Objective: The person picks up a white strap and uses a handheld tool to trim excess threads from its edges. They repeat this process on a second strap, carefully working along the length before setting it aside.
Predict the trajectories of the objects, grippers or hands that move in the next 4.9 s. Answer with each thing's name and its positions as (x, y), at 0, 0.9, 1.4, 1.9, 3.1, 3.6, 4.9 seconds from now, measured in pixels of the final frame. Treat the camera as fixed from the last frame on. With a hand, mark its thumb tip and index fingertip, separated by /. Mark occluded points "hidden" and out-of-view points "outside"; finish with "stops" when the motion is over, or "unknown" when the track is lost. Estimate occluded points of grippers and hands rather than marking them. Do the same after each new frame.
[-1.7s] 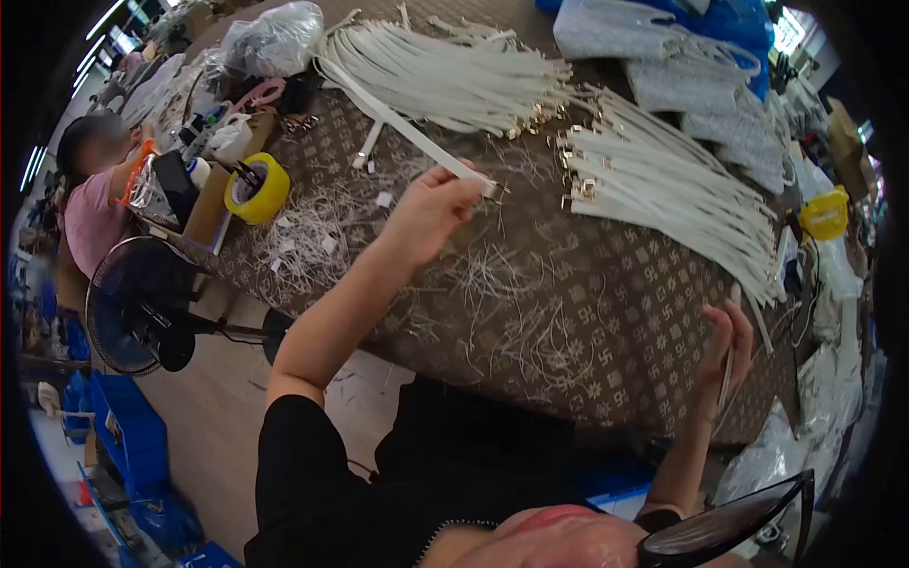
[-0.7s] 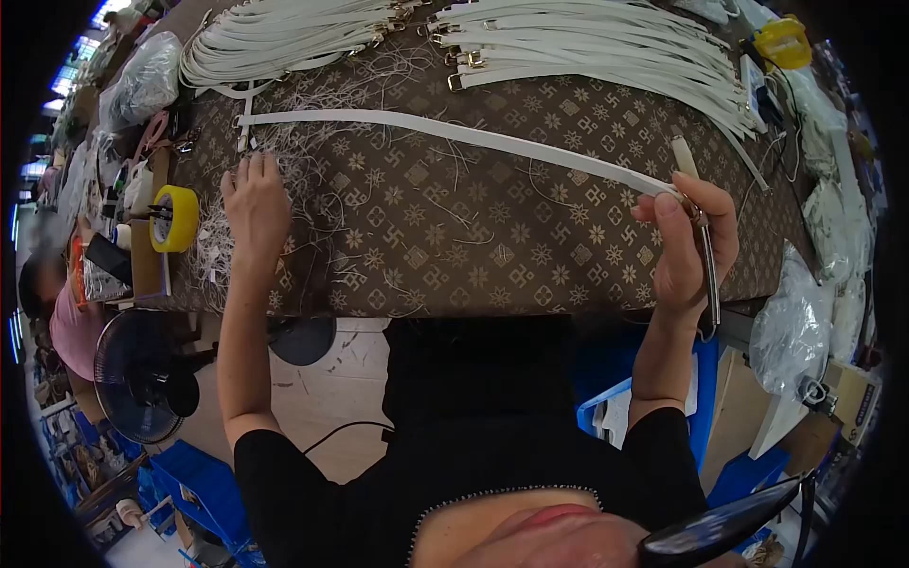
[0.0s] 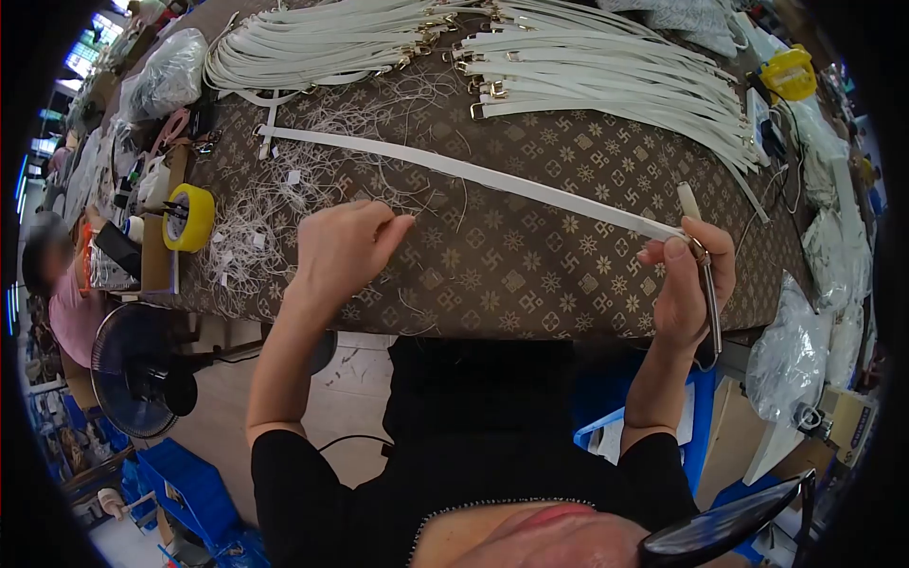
white strap with gold buckles: (466, 170) (492, 305) (505, 308) (515, 293) (539, 307) (537, 306) (514, 302)
pen-shaped thread trimming tool: (702, 258) (711, 294) (711, 290) (673, 311) (614, 313) (611, 316) (586, 336)
left hand: (397, 247)/(384, 222) (497, 318)/(495, 299) (501, 320)/(496, 303) (515, 299)/(525, 307) (546, 320)/(547, 319) (545, 322)/(550, 316) (512, 266)/(521, 280)
right hand: (672, 243)/(681, 223) (696, 277)/(697, 259) (699, 269)/(698, 250) (636, 301)/(672, 285) (559, 305)/(554, 268) (561, 307)/(555, 305) (537, 314)/(538, 307)

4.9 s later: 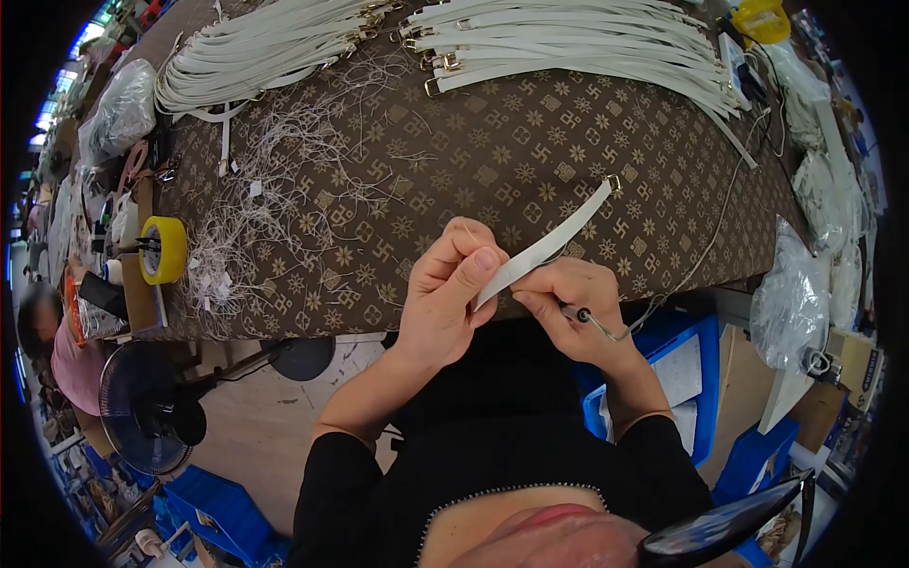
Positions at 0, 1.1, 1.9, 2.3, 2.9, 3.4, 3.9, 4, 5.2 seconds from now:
white strap with gold buckles: (493, 287) (466, 303) (476, 231) (505, 236) (440, 240) (506, 234) (524, 233) (523, 233) (532, 234)
pen-shaped thread trimming tool: (577, 312) (643, 241) (662, 241) (621, 207) stops
left hand: (485, 250)/(497, 264) (442, 329)/(460, 303) (464, 248)/(467, 216) (506, 250)/(512, 227) (535, 243)/(535, 235) (526, 262)/(505, 227) (517, 243)/(519, 220) (515, 244)/(517, 214) (527, 254)/(539, 223)
right hand: (521, 295)/(521, 288) (611, 255)/(606, 233) (714, 204)/(633, 202) (671, 184)/(603, 183) stops

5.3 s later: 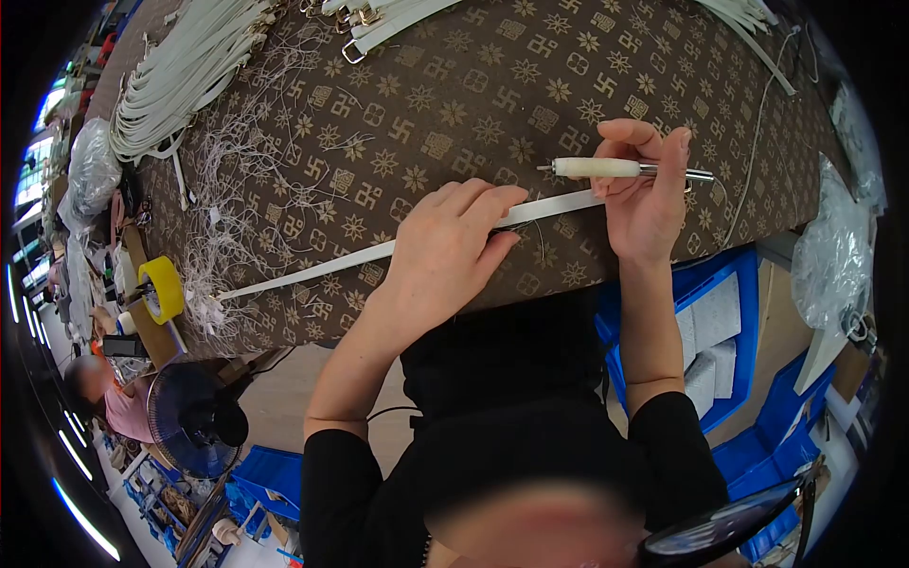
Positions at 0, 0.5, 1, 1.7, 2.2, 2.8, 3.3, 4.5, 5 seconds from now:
white strap with gold buckles: (507, 216) (491, 219) (465, 224) (490, 223) (477, 224) (473, 230) (500, 220) (470, 231) (471, 228)
left hand: (507, 237)/(516, 199) (473, 221)/(499, 195) (449, 222)/(443, 219) (496, 242)/(496, 218) (504, 232)/(495, 205) (493, 243)/(473, 209) (489, 234)/(497, 185) (474, 216)/(474, 187) (488, 250)/(487, 211)

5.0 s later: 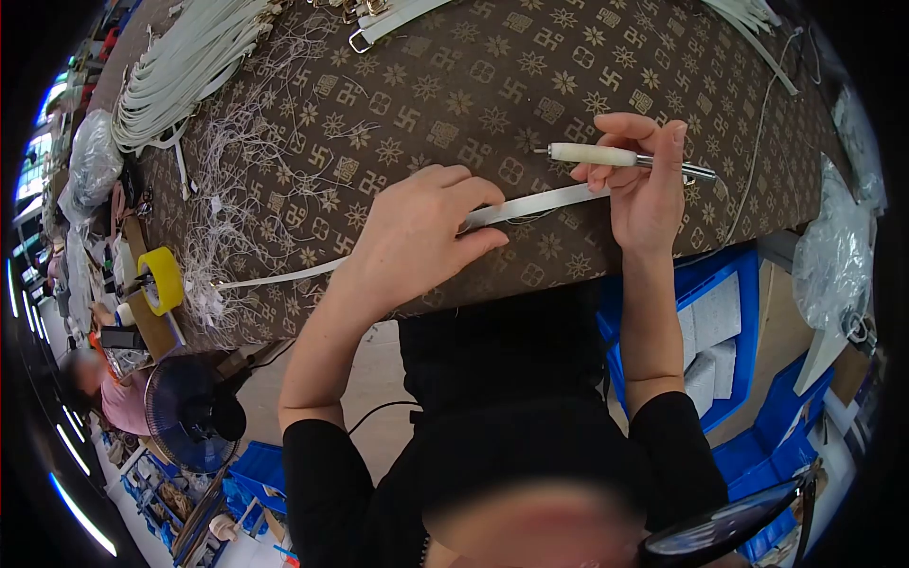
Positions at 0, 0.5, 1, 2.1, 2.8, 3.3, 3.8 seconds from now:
white strap with gold buckles: (476, 217) (490, 215) (435, 234) (501, 217) stops
pen-shaped thread trimming tool: (627, 158) (626, 158) (626, 157) (580, 276) (576, 275) stops
left hand: (493, 239)/(493, 200) (494, 245)/(491, 237) (469, 239)/(454, 215) (487, 226)/(486, 216) stops

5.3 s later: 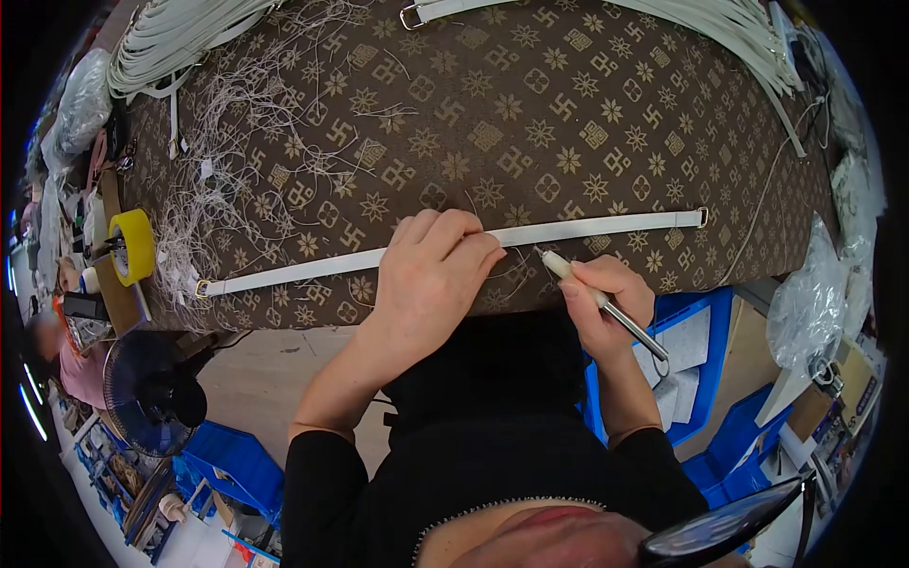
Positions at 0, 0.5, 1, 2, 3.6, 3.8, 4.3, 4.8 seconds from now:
pen-shaped thread trimming tool: (601, 300) (600, 301) (599, 300) (589, 302) (578, 302) (578, 302) (578, 303) (604, 302)
right hand: (563, 283)/(573, 268) (556, 285)/(573, 271) (557, 284)/(570, 268) (545, 283)/(558, 270) (533, 286)/(549, 272) (534, 287)/(549, 274) (538, 285)/(550, 274) (561, 290)/(580, 274)

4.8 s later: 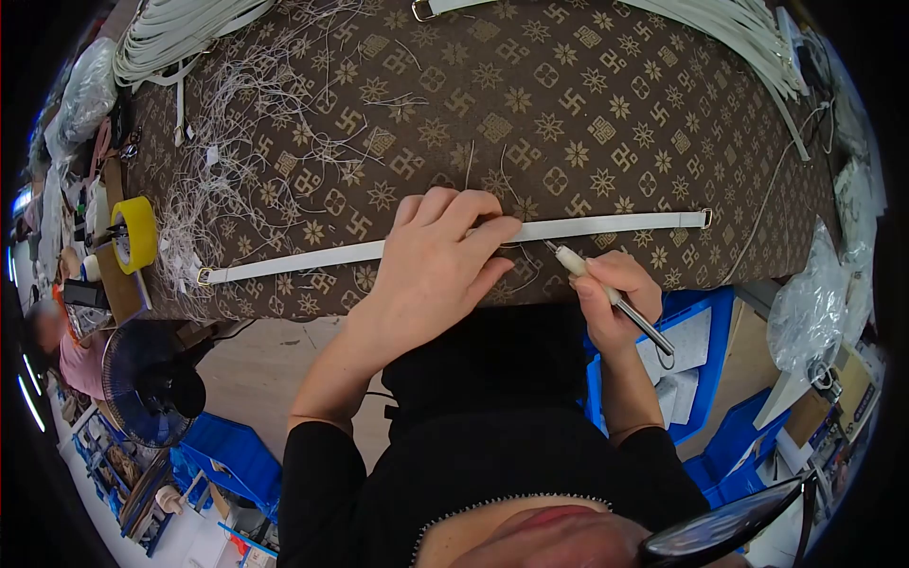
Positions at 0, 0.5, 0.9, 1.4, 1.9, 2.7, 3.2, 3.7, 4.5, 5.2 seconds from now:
white strap with gold buckles: (517, 233) (491, 231) (402, 238) (477, 234) (514, 230) stops
pen-shaped thread trimming tool: (609, 295) (627, 251) (630, 249) (627, 250) (592, 284) stops
left hand: (496, 256)/(512, 220) (488, 238)/(491, 212) (528, 233)/(518, 218) (508, 224)/(522, 195) (503, 222)/(521, 194) (505, 221)/(519, 198) (506, 220)/(520, 198) (516, 219)/(531, 195) stops
right hand: (568, 283)/(586, 267) (591, 232)/(602, 215) (593, 229)/(603, 211) (590, 230)/(600, 213) (549, 266)/(563, 249) stops

